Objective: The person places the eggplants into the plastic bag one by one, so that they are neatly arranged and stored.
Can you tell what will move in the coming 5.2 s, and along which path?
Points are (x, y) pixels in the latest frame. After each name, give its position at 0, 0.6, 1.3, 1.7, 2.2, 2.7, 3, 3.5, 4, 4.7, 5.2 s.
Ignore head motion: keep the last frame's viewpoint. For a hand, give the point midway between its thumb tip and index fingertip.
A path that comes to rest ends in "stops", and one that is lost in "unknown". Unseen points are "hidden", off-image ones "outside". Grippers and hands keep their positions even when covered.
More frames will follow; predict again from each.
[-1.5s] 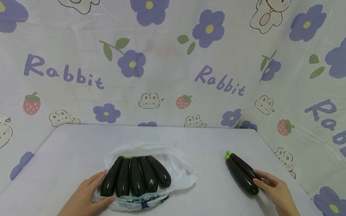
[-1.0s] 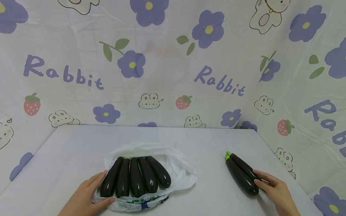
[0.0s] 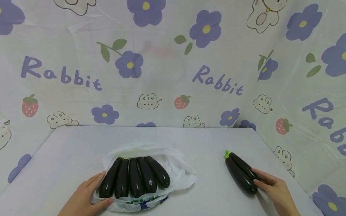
dark purple eggplant with green stem: (245, 166) (248, 165) (248, 163) (247, 162) (245, 159) (229, 158) (214, 163) (208, 166) (204, 168) (179, 178) (157, 174)
right hand: (247, 168) (250, 167) (251, 165) (251, 165) (248, 162) (237, 162) (224, 166) (218, 167) (214, 169) (192, 178) (172, 173)

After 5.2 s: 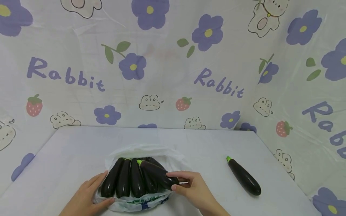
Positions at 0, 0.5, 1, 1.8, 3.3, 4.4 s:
dark purple eggplant with green stem: (158, 175) (145, 172) (137, 171) (130, 172) stops
right hand: (173, 174) (155, 168) (145, 167) (139, 171) (156, 171) (245, 159)

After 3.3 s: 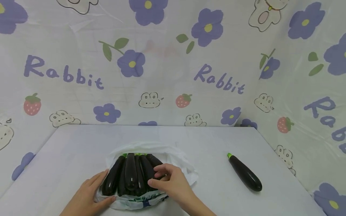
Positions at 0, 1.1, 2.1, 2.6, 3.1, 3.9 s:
right hand: (156, 169) (246, 156) (247, 164) (245, 164) stops

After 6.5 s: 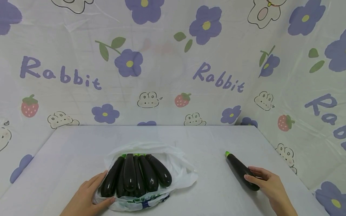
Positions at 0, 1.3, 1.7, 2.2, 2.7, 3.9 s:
dark purple eggplant with green stem: (242, 171) (224, 171) (219, 172) (213, 173) (208, 174) (186, 177)
right hand: (241, 164) (226, 166) (222, 166) (216, 167) (212, 168) (192, 170)

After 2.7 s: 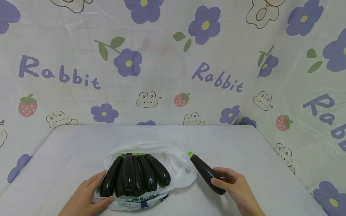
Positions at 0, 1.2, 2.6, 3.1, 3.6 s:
dark purple eggplant with green stem: (207, 173) (185, 176) (145, 169) stops
right hand: (211, 167) (191, 169) (152, 162) (149, 163) (152, 163)

